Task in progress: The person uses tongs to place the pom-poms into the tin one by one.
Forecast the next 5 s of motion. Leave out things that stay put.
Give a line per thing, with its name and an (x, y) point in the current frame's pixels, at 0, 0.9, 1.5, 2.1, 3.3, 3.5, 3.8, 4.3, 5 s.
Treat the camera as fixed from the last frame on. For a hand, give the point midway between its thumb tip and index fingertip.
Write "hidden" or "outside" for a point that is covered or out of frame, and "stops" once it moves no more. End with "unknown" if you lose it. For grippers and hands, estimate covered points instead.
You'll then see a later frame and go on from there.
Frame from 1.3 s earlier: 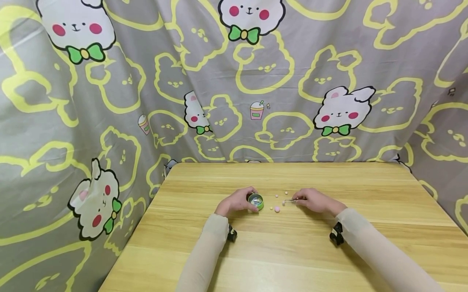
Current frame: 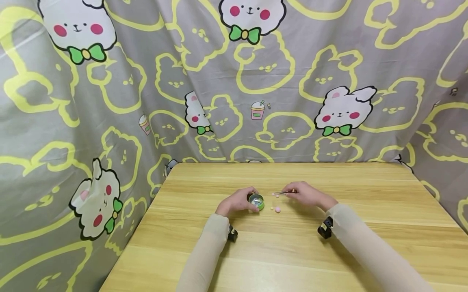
metal tweezer tongs: (284, 192) (272, 194) (268, 194) (267, 194) (288, 203) stops
small pale green pom-pom: (273, 194) (261, 196) (260, 197) hidden hidden hidden hidden hidden hidden
right hand: (285, 195) (273, 197) (269, 197) (268, 197) (289, 206) stops

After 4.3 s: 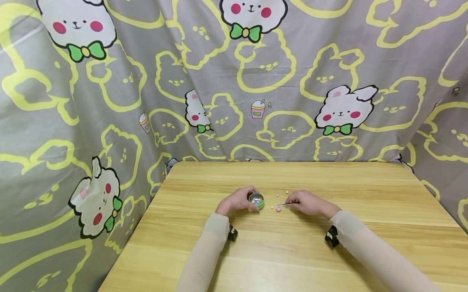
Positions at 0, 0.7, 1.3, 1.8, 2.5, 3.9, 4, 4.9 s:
metal tweezer tongs: (287, 204) (289, 201) (289, 203) (289, 202) (288, 195) (271, 193) (271, 193) (271, 197)
large pink pom-pom: (279, 208) (279, 208) (279, 208) (278, 206) (277, 197) (260, 196) (260, 197) (256, 200)
right hand: (289, 207) (290, 204) (291, 206) (291, 204) (290, 197) (272, 195) stops

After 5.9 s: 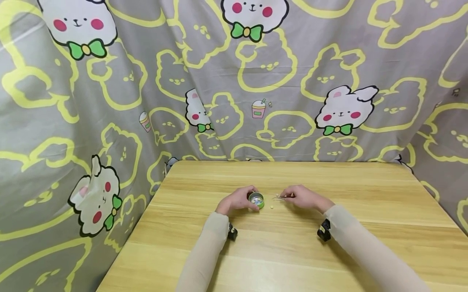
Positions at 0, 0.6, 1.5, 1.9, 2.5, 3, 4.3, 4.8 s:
metal tweezer tongs: (284, 197) (283, 202) (281, 202) (283, 199) (285, 193) (279, 191) (267, 195) (277, 189)
small yellow pom-pom: (272, 207) (272, 207) (272, 207) (273, 203) (275, 196) (268, 193) (258, 198) hidden
right hand: (283, 200) (283, 206) (282, 206) (284, 203) (287, 196) (280, 193) (269, 197) (277, 191)

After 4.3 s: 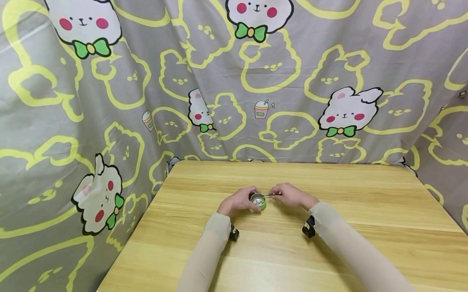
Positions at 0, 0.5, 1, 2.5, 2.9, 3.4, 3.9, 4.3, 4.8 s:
metal tweezer tongs: (270, 195) (279, 190) (295, 188) (299, 191) (300, 191) (299, 191) (300, 192) (296, 191) (286, 192)
small cream pom-pom: (290, 192) (290, 192) (290, 192) (290, 192) (290, 192) (290, 192) (290, 192) (285, 193) (274, 194)
right hand: (271, 198) (280, 192) (295, 190) (302, 194) (303, 194) (302, 194) (302, 194) (298, 194) (287, 194)

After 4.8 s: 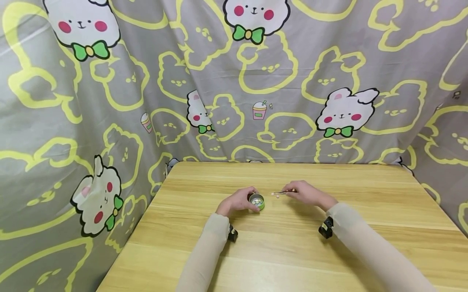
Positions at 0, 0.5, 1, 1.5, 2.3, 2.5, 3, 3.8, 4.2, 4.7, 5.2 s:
metal tweezer tongs: (284, 192) (272, 194) (270, 195) (270, 194) (286, 191) (288, 192) (287, 193) (288, 195) (289, 194) (288, 193) (282, 192)
small cream pom-pom: (272, 194) (262, 196) (260, 199) hidden hidden hidden hidden hidden hidden hidden hidden
right hand: (285, 194) (274, 196) (271, 197) (271, 197) (287, 193) (288, 194) (289, 196) (290, 197) (290, 196) (288, 195) (281, 195)

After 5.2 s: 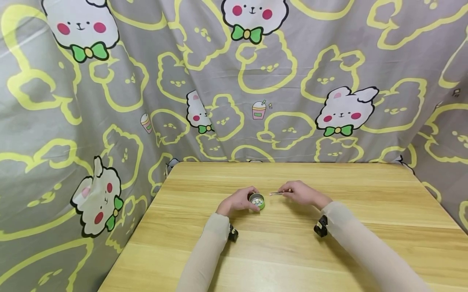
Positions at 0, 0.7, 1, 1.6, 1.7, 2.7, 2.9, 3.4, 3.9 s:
metal tweezer tongs: (282, 191) (271, 193) (268, 194) (266, 194) (266, 194) (267, 194) (271, 192) (283, 189) (300, 189)
small light pink pom-pom: (271, 194) (261, 195) (259, 197) hidden hidden hidden hidden hidden hidden
right hand: (281, 195) (272, 195) (269, 196) (269, 196) (269, 196) (270, 195) (273, 194) (284, 191) (301, 191)

